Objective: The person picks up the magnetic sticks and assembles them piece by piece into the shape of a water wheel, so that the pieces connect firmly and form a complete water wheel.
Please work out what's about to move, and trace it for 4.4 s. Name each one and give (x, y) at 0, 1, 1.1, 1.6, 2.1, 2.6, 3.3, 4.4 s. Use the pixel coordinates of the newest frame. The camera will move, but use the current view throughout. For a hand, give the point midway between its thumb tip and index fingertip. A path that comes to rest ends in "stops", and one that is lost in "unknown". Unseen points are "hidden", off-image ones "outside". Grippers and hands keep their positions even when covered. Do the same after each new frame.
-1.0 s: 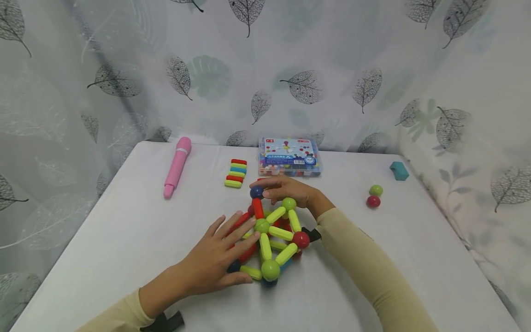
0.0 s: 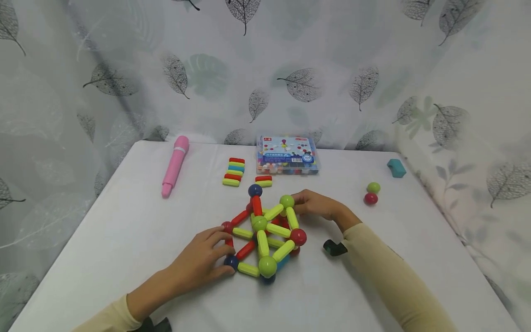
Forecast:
lime green magnetic stick: (264, 184) (265, 185) (265, 186) (278, 181) (271, 191) (268, 197) (272, 197) (298, 229)
right hand: (289, 212) (271, 188) (273, 190) (285, 185) (279, 196) (280, 202) (292, 212) (317, 215)

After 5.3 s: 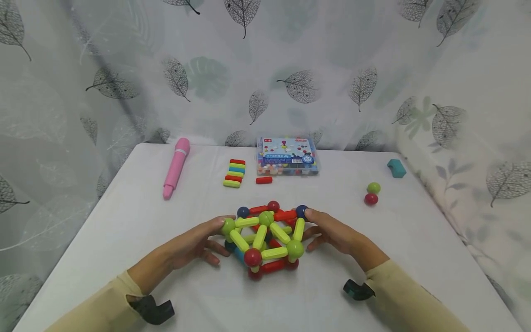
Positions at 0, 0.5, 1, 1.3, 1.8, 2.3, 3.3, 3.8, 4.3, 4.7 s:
magnetic stick-and-ball wheel structure: (265, 239) (272, 229) stops
lime green magnetic stick: (299, 230) (306, 241) (303, 252) (300, 253) (301, 254) (301, 255) (302, 254) hidden hidden hidden
lime green magnetic stick: (231, 184) (231, 184) (231, 184) (231, 184) (231, 184) (231, 184) (231, 184) (232, 184) (223, 185) (252, 226)
left hand: (232, 220) (235, 215) (240, 224) (239, 229) (240, 227) (240, 227) (235, 224) (230, 186) (226, 188) (255, 228)
right hand: (303, 214) (308, 212) (314, 222) (315, 224) unknown

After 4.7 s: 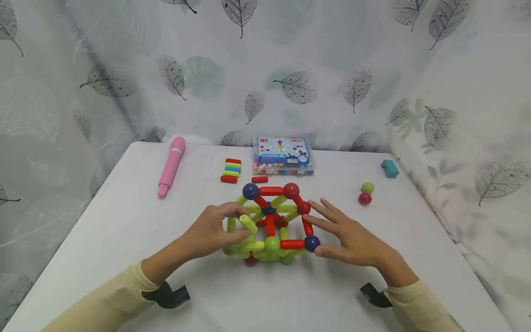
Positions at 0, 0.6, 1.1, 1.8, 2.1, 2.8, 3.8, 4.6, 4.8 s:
lime green magnetic stick: (248, 224) (261, 237) (260, 237) (260, 237) (259, 237) hidden (261, 236) stops
red magnetic stick: (260, 180) (260, 180) (260, 180) (260, 180) (260, 180) (259, 182) (308, 204) (282, 237) (283, 236)
left hand: (251, 227) (264, 241) (235, 228) stops
right hand: (309, 234) (310, 233) (312, 228) (295, 186) (271, 181) (266, 185) (308, 209) (298, 227) (360, 188)

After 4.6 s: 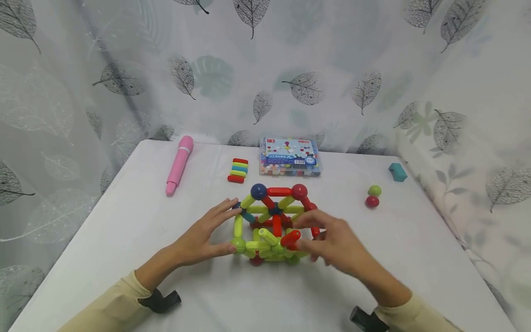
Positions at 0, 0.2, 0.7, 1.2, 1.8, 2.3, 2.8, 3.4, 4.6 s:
red magnetic ball: (373, 202) (373, 202) (372, 201) (319, 214) (304, 231) (305, 231) (305, 231) (305, 231) hidden
lime green magnetic ball: (375, 191) (375, 191) (375, 191) (375, 191) (375, 191) (375, 191) (375, 191) (364, 175) (257, 227)
right hand: (305, 228) (368, 191) (376, 201) (323, 214) (306, 232) (307, 232) (379, 176) (362, 173) (258, 228)

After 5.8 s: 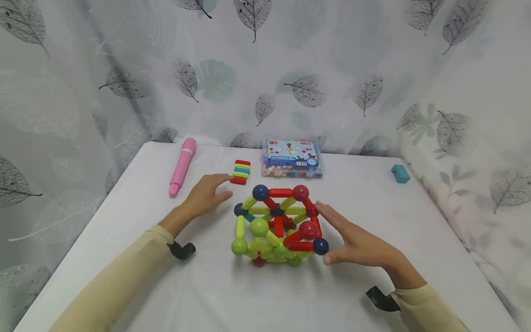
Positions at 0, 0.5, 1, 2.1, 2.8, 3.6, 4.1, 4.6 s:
red magnetic stick: (238, 180) (238, 184) (235, 197) (250, 234) (250, 237) (249, 236) hidden hidden
lime green magnetic stick: (241, 174) (241, 174) (241, 174) (241, 174) (242, 175) (238, 187) (237, 199) (247, 206)
left hand: (234, 186) (236, 186) (237, 201) (250, 229) (240, 177) (236, 188) (236, 204) (248, 212)

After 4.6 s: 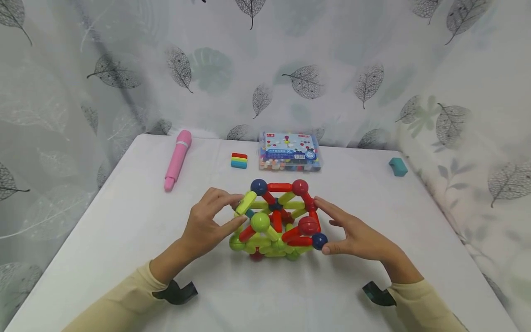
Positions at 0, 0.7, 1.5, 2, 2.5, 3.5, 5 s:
magnetic stick-and-ball wheel structure: hidden hidden hidden (277, 221) (277, 220) (269, 221) (248, 226)
lime green magnetic stick: hidden hidden hidden (273, 233) (272, 233) (264, 236) (239, 240)
red magnetic stick: hidden hidden hidden (291, 234) (291, 234) (282, 236) (259, 242)
red magnetic ball: hidden hidden hidden (307, 226) (307, 226) (298, 228) (275, 232)
lime green magnetic ball: hidden hidden hidden (260, 223) (260, 222) (250, 224) (225, 230)
red magnetic stick: hidden hidden hidden (247, 233) (247, 233) (237, 236) (213, 243)
lime green magnetic stick: (246, 203) (253, 203) (260, 201) (260, 201) (259, 201) (250, 203) (225, 208)
left hand: (246, 208) (253, 207) (259, 207) (255, 211) (246, 224) (236, 229) (212, 235)

